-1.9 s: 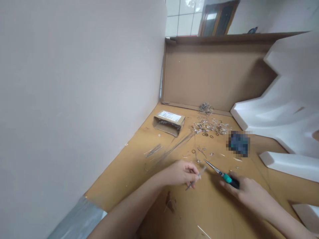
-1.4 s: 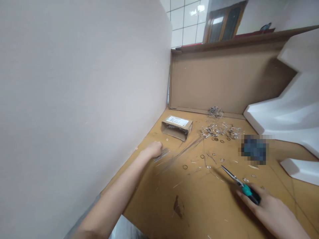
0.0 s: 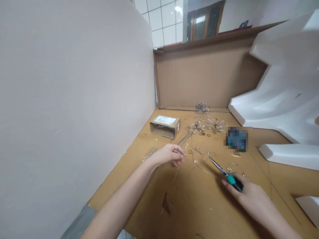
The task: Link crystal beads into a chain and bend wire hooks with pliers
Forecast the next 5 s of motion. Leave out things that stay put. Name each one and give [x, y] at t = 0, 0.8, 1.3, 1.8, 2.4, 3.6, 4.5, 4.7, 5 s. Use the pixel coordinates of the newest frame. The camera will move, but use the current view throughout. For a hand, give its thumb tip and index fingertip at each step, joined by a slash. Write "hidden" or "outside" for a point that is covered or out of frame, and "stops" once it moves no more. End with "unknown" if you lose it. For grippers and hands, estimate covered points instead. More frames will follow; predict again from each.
green-handled needle-nose pliers: [229, 178] [223, 180] [229, 178] stops
short silver wire piece: [180, 163] [187, 165] [195, 174] [199, 175] [206, 175] [205, 176] [205, 177] [205, 177] [207, 173]
short silver wire piece: hidden hidden hidden hidden hidden hidden [151, 145] [151, 145] [182, 154]
left hand: [185, 157]/[184, 156] [189, 161]/[186, 163] [197, 172]/[198, 176] [195, 177]/[198, 178] [204, 187]/[204, 188] [150, 152]/[148, 150] [145, 149]/[147, 151] [147, 148]/[148, 150] [183, 158]/[182, 161]
right hand: [224, 179]/[227, 181] [219, 182]/[223, 173] [202, 182]/[192, 177] [201, 177]/[199, 178] [202, 176]/[198, 177] [204, 175]/[201, 175] stops

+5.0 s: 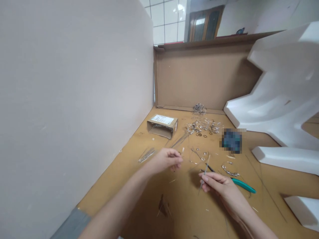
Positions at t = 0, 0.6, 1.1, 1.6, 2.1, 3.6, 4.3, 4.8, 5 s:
short silver wire piece: [204, 175] [199, 183] [199, 184] [201, 181] [200, 177] [193, 174] hidden hidden hidden
left hand: [182, 159]/[180, 162] [203, 178]/[197, 178] [204, 180]/[201, 181] [201, 183]/[202, 184] [199, 182]/[199, 179] [186, 179]/[188, 181] [148, 158]/[145, 154] [150, 154]/[148, 153] [149, 155]/[146, 154]
right hand: [202, 176]/[198, 176] [198, 182]/[198, 186] [197, 185]/[193, 189] [199, 184]/[199, 194] [202, 180]/[196, 183] [203, 177]/[197, 178] [206, 173]/[200, 169] stops

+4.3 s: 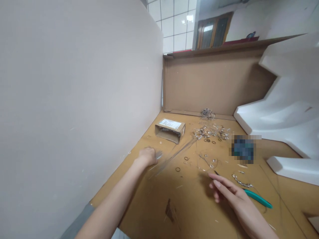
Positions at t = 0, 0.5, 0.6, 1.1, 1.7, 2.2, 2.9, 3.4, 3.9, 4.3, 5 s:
bundle of short silver wires: [157, 156] [155, 154] [154, 155] [217, 193] [220, 188] [215, 186] [209, 185] [236, 183] [226, 183] [215, 187] [207, 181]
left hand: [156, 160]/[153, 157] [158, 156]/[156, 156] [157, 158]/[154, 157] [210, 197]/[214, 197] [203, 167]/[202, 172] [217, 187]/[222, 187] [208, 171]/[212, 178] [217, 191]/[228, 199] [205, 175]/[216, 185] [204, 177]/[213, 185] [212, 178]/[211, 187]
right hand: [216, 180]/[209, 175] [217, 180]/[210, 176] [217, 181]/[211, 177] [213, 179]/[203, 178] [212, 181]/[208, 186] [210, 181]/[216, 204] [206, 181]/[204, 188] [227, 178]/[223, 177] [218, 179]/[210, 178] [207, 184]/[200, 185] [207, 183]/[207, 192]

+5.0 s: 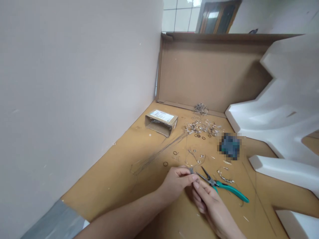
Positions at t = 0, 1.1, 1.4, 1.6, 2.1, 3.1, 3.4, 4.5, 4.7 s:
bundle of short silver wires: [194, 181] [197, 181] [198, 181] [200, 181] [202, 181] [202, 181] [202, 181] [201, 181] [199, 181]
left hand: [199, 177]/[197, 186] [198, 175]/[194, 179] [196, 173]/[195, 179] [196, 173]/[196, 179] [195, 173]/[194, 177] [193, 173]/[194, 178] [193, 173]/[193, 177] [197, 174]/[195, 174] [198, 175]/[194, 178]
right hand: [194, 182]/[192, 190] [195, 180]/[194, 189] [195, 182]/[194, 183] [197, 180]/[195, 185] [198, 180]/[197, 179] [199, 180]/[197, 178] [199, 180]/[198, 183] [199, 183]/[198, 195] [196, 183]/[196, 197]

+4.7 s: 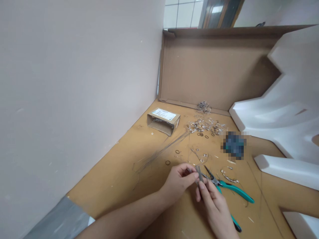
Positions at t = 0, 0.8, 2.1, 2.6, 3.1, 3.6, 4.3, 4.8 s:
right hand: [199, 182]/[198, 196] [199, 182]/[198, 196] [201, 181]/[200, 191] [201, 181]/[199, 194] [200, 180]/[199, 193] [202, 180]/[201, 182] [200, 181]/[197, 183] [201, 181]/[198, 182]

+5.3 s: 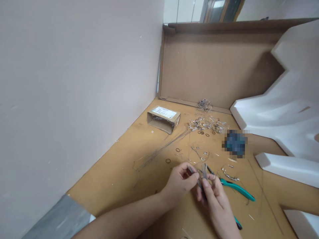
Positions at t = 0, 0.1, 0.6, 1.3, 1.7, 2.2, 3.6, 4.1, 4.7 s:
right hand: [203, 178]/[200, 181] [203, 179]/[200, 182] [201, 180]/[197, 182] [200, 180]/[196, 181] [201, 180]/[196, 182] [200, 180]/[196, 182] [200, 180]/[197, 183] [200, 180]/[198, 190] [200, 181]/[197, 185]

